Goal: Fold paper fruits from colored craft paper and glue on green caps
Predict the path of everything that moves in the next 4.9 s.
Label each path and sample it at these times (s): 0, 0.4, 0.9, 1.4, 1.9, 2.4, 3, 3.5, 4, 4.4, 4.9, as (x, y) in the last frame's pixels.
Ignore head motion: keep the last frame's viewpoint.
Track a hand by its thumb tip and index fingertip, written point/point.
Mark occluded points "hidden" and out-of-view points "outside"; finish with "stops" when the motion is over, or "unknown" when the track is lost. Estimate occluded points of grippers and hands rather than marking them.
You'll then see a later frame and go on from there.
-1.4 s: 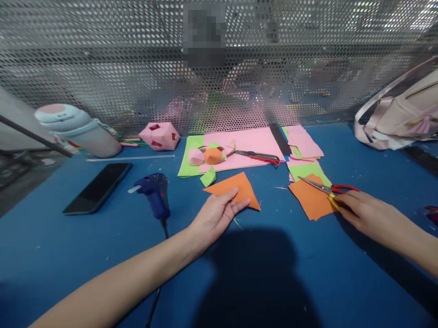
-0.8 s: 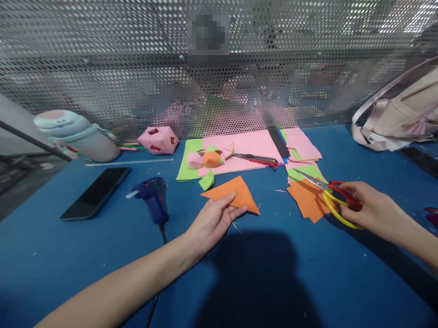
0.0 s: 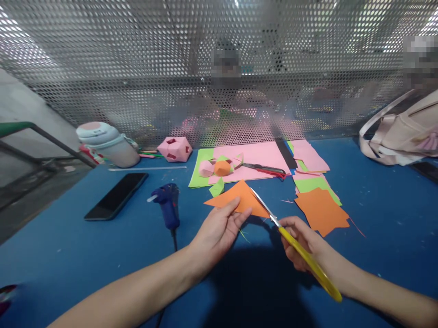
folded orange paper square: (240, 198) (240, 198) (241, 198) (242, 199) (242, 202) (244, 201) (245, 203) (240, 198) (242, 201) (253, 211) (254, 215)
scissors with red and yellow handles: (294, 241) (293, 242) (291, 243) (288, 242) (286, 241) (308, 216) (300, 226) (309, 219) (331, 204) stops
left hand: (238, 201)/(238, 199) (239, 200)/(238, 199) (240, 201)/(241, 200) (242, 203)/(244, 205) (245, 205)/(249, 208) (246, 203)/(247, 207) (248, 205)/(247, 211) (248, 206)/(244, 208) (252, 210)/(247, 209) (261, 220)/(256, 224) (249, 205)/(259, 206)
right hand: (283, 250)/(280, 229) (282, 253)/(279, 231) (277, 252)/(279, 233) (276, 250)/(276, 231) (276, 245)/(275, 229) (305, 223)/(302, 202) (292, 233)/(289, 223) (303, 229)/(302, 208) (331, 207)/(331, 197) (305, 208)/(300, 202) (269, 222)/(263, 217)

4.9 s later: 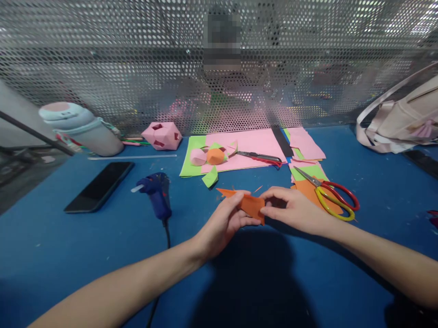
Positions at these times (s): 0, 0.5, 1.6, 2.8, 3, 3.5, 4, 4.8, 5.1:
folded orange paper square: (249, 204) (251, 205) (260, 209) (265, 219) stops
left hand: (243, 193)/(254, 194) (250, 205)/(259, 197) (244, 207)/(254, 198) (242, 207)/(254, 202) (241, 208)/(253, 205) (242, 209)/(247, 214) stops
right hand: (264, 211)/(258, 205) (265, 205)/(260, 208) (269, 199)/(270, 199) (272, 209)/(267, 214) (273, 213)/(267, 217) (275, 225)/(268, 225) (278, 228)/(273, 230) stops

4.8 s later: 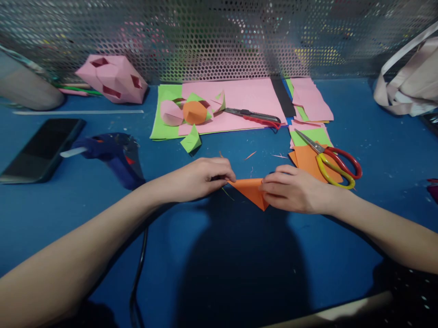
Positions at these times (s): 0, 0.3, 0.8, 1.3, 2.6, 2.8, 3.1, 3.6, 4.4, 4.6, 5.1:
folded orange paper square: (256, 190) (256, 191) (259, 190) (259, 191) (263, 188) (258, 185) (261, 189) (264, 188) (268, 177) (272, 176) (266, 199)
left hand: (230, 181)/(235, 186) (228, 180)/(234, 186) (233, 187)/(233, 195) (233, 183)/(232, 191) (260, 212)/(262, 191) (257, 212)/(268, 197) (257, 209)/(254, 193) (249, 199)/(241, 179) (248, 184)/(249, 176) (250, 193)/(256, 185) (258, 185)/(256, 187)
right hand: (272, 199)/(267, 201) (270, 200)/(268, 199) (273, 201)/(276, 201) (272, 206)/(275, 203) (272, 203)/(268, 193) (267, 201)/(257, 180) (272, 201)/(274, 179) (285, 191)/(292, 179) (279, 156)/(278, 147) (281, 152)/(279, 149) (269, 166)/(264, 163)

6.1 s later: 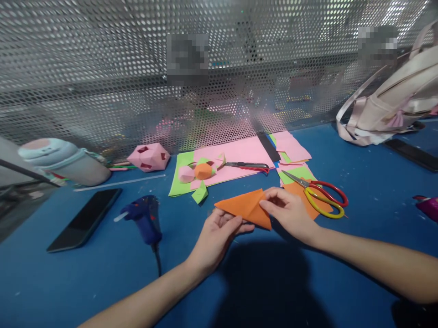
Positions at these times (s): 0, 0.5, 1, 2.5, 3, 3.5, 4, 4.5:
folded orange paper square: (249, 207) (250, 211) (252, 214) (250, 214) (249, 213) (250, 208) (250, 217) (259, 208)
left hand: (244, 215)/(241, 202) (243, 215)/(241, 212) (244, 217)/(241, 214) (250, 218)/(256, 215) (258, 226)/(265, 234) (272, 246)/(270, 252) (247, 215)/(248, 239) (224, 194)/(223, 203)
right hand: (261, 203)/(262, 204) (260, 205)/(264, 204) (261, 205)/(262, 195) (259, 204)/(264, 204) (259, 205)/(263, 204) (261, 199)/(265, 199) (258, 208)/(263, 207) (264, 200)/(269, 196)

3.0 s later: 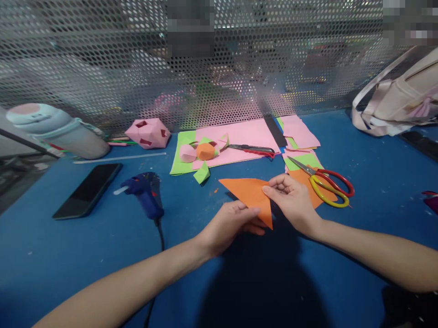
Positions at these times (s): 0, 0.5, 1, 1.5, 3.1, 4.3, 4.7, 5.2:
folded orange paper square: (253, 196) (255, 191) (254, 200) (263, 192) hidden (236, 209) (238, 229) (235, 220)
left hand: (262, 209)/(268, 218) (275, 229)/(272, 234) (252, 198)/(251, 220) (228, 175)/(226, 184) (214, 262)/(221, 255) (219, 209)/(227, 205) (225, 224)/(223, 201) (225, 216)/(225, 197)
right hand: (264, 188)/(268, 188) (267, 182)/(271, 183) (263, 191)/(268, 191) (269, 184)/(274, 181) unknown

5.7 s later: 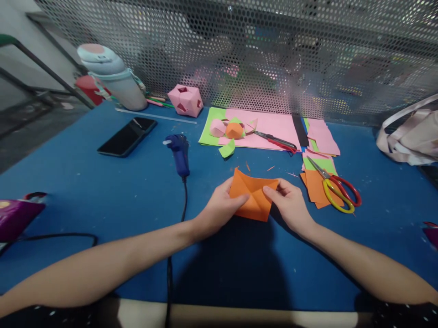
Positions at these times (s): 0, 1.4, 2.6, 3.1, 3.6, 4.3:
folded orange paper square: (252, 196) (260, 210) (257, 200) (257, 201) (256, 199) (259, 210)
left hand: (251, 195)/(254, 181) (256, 197)/(263, 200) (256, 196)/(260, 186) (254, 196)/(259, 186) (255, 193)/(259, 186) (258, 198)/(261, 204)

